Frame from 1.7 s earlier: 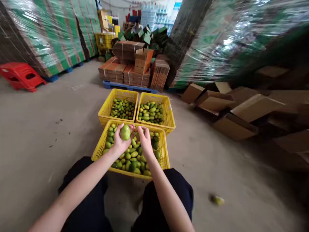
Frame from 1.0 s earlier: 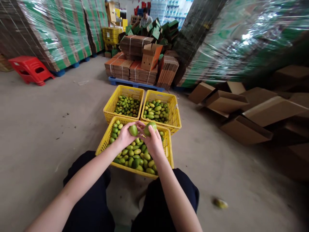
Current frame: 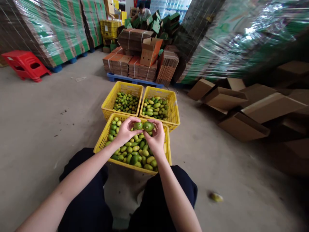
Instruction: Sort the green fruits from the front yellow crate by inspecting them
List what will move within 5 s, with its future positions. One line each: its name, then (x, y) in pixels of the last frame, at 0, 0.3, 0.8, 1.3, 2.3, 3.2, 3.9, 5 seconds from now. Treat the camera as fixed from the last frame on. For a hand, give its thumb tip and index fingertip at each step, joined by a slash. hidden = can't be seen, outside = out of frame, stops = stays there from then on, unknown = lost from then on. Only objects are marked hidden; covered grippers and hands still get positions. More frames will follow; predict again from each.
small light green mango: (138, 126) (137, 126) (136, 128) (139, 123) (132, 125) (131, 128) (135, 128) (136, 127)
left hand: (144, 132)/(139, 122) (143, 131)/(137, 122) (139, 122)/(139, 126) (140, 127)/(137, 116) (133, 115)/(138, 121) (135, 118)/(135, 122) (132, 123)/(138, 124) (136, 121)/(139, 127)
right hand: (144, 130)/(149, 122) (142, 130)/(147, 122) (145, 123)/(144, 129) (145, 127)/(151, 119) (151, 119)/(146, 124) (150, 122)/(149, 126) (150, 126)/(145, 125) (149, 122)/(144, 126)

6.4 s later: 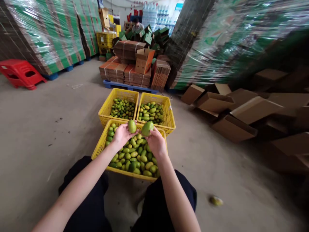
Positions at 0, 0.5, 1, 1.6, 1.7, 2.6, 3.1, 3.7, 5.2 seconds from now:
plump green mango: (147, 129) (147, 136) (145, 138) (143, 137) (144, 137) (143, 134) (145, 129) (149, 129) (137, 178)
left hand: (130, 123)/(133, 121) (132, 121)/(136, 126) (133, 124)/(132, 127) (129, 126)/(133, 127) (127, 126)/(132, 126) (131, 127)/(135, 127) (135, 124)/(130, 121) (131, 122)/(133, 118) (116, 144)/(115, 140)
right hand: (149, 130)/(149, 126) (148, 125)/(144, 129) (145, 126)/(144, 131) (144, 127)/(141, 130) (145, 127)/(141, 130) (142, 128)/(141, 128) (141, 130)/(144, 127) (151, 129)/(151, 126) (131, 171)/(131, 169)

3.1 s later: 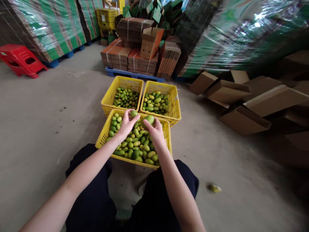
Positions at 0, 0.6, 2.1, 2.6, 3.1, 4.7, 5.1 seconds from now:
plump green mango: (149, 120) (154, 119) (140, 166) hidden hidden hidden hidden
yellow-green oval mango: hidden hidden hidden hidden hidden (127, 122) (134, 116)
left hand: (139, 115)/(134, 111) (135, 112)/(137, 108) (120, 134)/(118, 129) (120, 136)/(119, 132) (121, 133)/(121, 130) (129, 125)/(130, 118) (138, 120)/(136, 113)
right hand: (145, 120)/(149, 117) (156, 119)/(156, 116) (134, 160)/(134, 157) (159, 126)/(160, 127) (147, 140)/(146, 137) (151, 136)/(152, 134) (157, 118)/(157, 114)

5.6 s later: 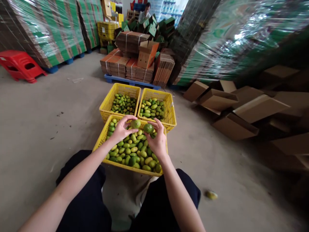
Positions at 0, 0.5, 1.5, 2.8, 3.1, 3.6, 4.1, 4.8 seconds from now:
yellow-green oval mango: (136, 124) (136, 126) (137, 125) (131, 128) (131, 131) (129, 130) (130, 128) (127, 130)
deep green oval mango: (149, 128) (147, 129) (146, 127) (146, 133) (147, 134) (144, 134) stops
left hand: (139, 130)/(136, 120) (140, 132)/(139, 123) (140, 131)/(138, 120) (130, 116)/(137, 120) (136, 122)/(136, 126) (129, 120)/(134, 124) (127, 117)/(134, 123) (125, 122)/(132, 124)
right hand: (146, 131)/(153, 118) (148, 134)/(147, 122) (142, 131)/(146, 120) (150, 123)/(142, 126) (145, 126)/(146, 130) (147, 123)/(142, 127) stops

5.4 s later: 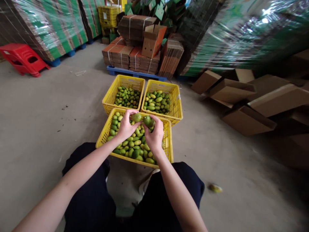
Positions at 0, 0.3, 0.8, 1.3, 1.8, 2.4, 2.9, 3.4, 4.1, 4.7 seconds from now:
yellow-green oval mango: (137, 117) (137, 117) (135, 114) (136, 121) (138, 117) (140, 118) (135, 123) (133, 120) (130, 115) (132, 116)
deep green oval mango: (149, 121) (149, 121) (150, 118) (149, 124) (151, 121) (151, 120) (152, 125) (155, 123) (159, 119) (146, 118)
left hand: (143, 124)/(137, 114) (144, 124)/(136, 114) (140, 116)/(134, 111) (134, 114)/(141, 123) (142, 116)/(139, 116) (144, 123)/(142, 113) (137, 114)/(139, 119) (135, 110)/(138, 114) (128, 104)/(135, 102) (129, 106)/(136, 101)
right hand: (146, 124)/(149, 116) (146, 124)/(149, 114) (146, 122)/(152, 114) (150, 118)/(146, 122) (147, 122)/(153, 119) (149, 124)/(152, 115) (154, 117)/(151, 122) unknown

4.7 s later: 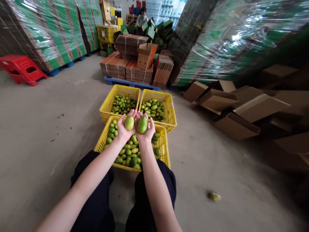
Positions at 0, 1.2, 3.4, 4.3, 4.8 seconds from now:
left hand: (126, 114)/(133, 110) (126, 119)/(129, 116) (119, 146)/(119, 141) (125, 142)/(125, 136) (125, 142)/(125, 136)
right hand: (150, 117)/(145, 114) (147, 121)/(144, 118) (136, 147)/(139, 149) unknown

